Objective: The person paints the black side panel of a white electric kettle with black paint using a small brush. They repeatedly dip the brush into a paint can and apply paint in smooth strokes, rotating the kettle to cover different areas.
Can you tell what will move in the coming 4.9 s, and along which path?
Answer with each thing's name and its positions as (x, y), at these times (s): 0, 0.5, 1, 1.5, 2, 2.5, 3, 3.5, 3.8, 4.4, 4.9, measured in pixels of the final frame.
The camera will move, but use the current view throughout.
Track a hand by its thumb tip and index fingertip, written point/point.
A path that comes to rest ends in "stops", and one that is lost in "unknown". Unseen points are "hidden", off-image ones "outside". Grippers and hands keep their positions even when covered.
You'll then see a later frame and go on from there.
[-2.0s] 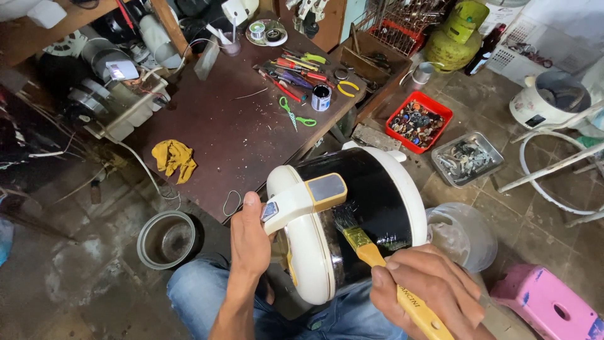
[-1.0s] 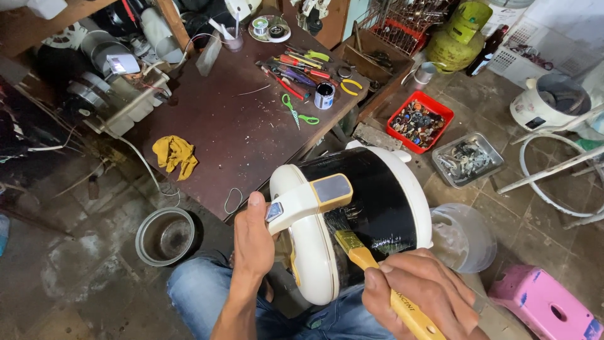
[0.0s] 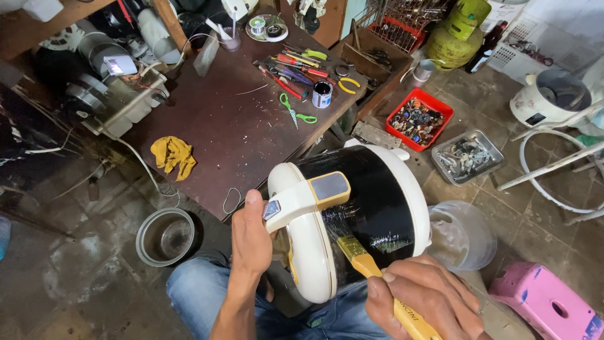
white and black electric kettle: (346, 221) (346, 220) (347, 221) (346, 220) (343, 212) (345, 201) (340, 195) (339, 193) (341, 192) stops
yellow-handled paintbrush: (382, 281) (413, 290) (400, 272) (411, 269) (434, 309) (411, 197) (423, 141) (384, 215) (382, 231) (389, 205) (396, 250)
left hand: (252, 194)/(265, 230) (250, 191)/(266, 230) (251, 192)/(267, 234) (250, 190)/(269, 231) (243, 171)/(267, 207) (258, 135)/(271, 175) (252, 130)/(281, 150) (254, 125)/(274, 156) (255, 125)/(282, 145) (256, 125)/(280, 143) (259, 123)/(281, 148)
right hand: (371, 275)/(386, 275) (412, 292)/(433, 286) (379, 264)/(404, 263) (388, 259)/(415, 257) (431, 320)/(454, 303) (402, 206)/(399, 198) (414, 152)/(415, 134) (370, 220)/(374, 212) (368, 233)/(376, 224) (374, 207)/(386, 193) (379, 252)/(395, 238)

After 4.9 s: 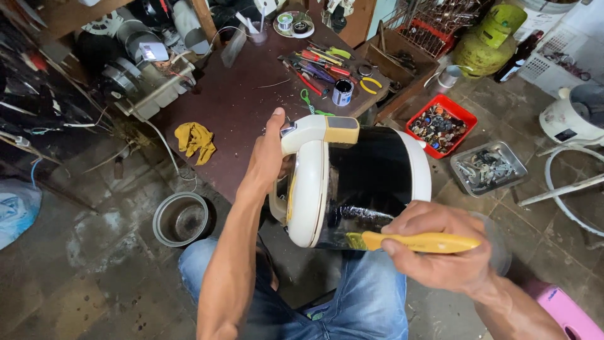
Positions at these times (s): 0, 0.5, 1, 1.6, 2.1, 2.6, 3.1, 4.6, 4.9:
yellow-handled paintbrush: (401, 243) (401, 233) (408, 222) (413, 208) (417, 196) (422, 186) (428, 175) (419, 124) (416, 129)
left hand: (279, 111)/(298, 139) (282, 112)/(300, 139) (280, 111)/(301, 135) (280, 113)/(301, 132) (280, 114)/(299, 132) (282, 116)/(299, 135) (285, 118)/(289, 157) (286, 116)/(296, 154) (285, 116)/(304, 141)
right hand: (384, 244)/(401, 231) (381, 232)/(402, 222) (387, 220)/(408, 213) (393, 204)/(416, 198) (397, 191)/(421, 181) (404, 179)/(428, 174) (411, 169)/(431, 163) (408, 125)/(417, 116) (400, 129)/(408, 120)

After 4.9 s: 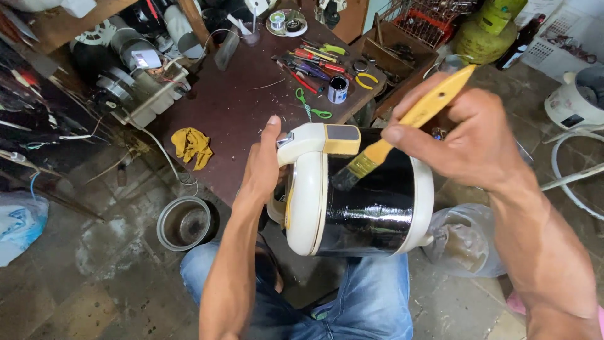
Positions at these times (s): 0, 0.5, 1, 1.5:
yellow-handled paintbrush: (404, 128) (396, 220) (399, 187) (392, 230)
left hand: (273, 120)/(296, 144) (274, 108)/(278, 146) (274, 110)/(287, 144) (271, 111)/(292, 129)
right hand: (387, 129)/(396, 120) (381, 235)/(383, 214) (388, 200)/(387, 186) (384, 237)/(380, 227)

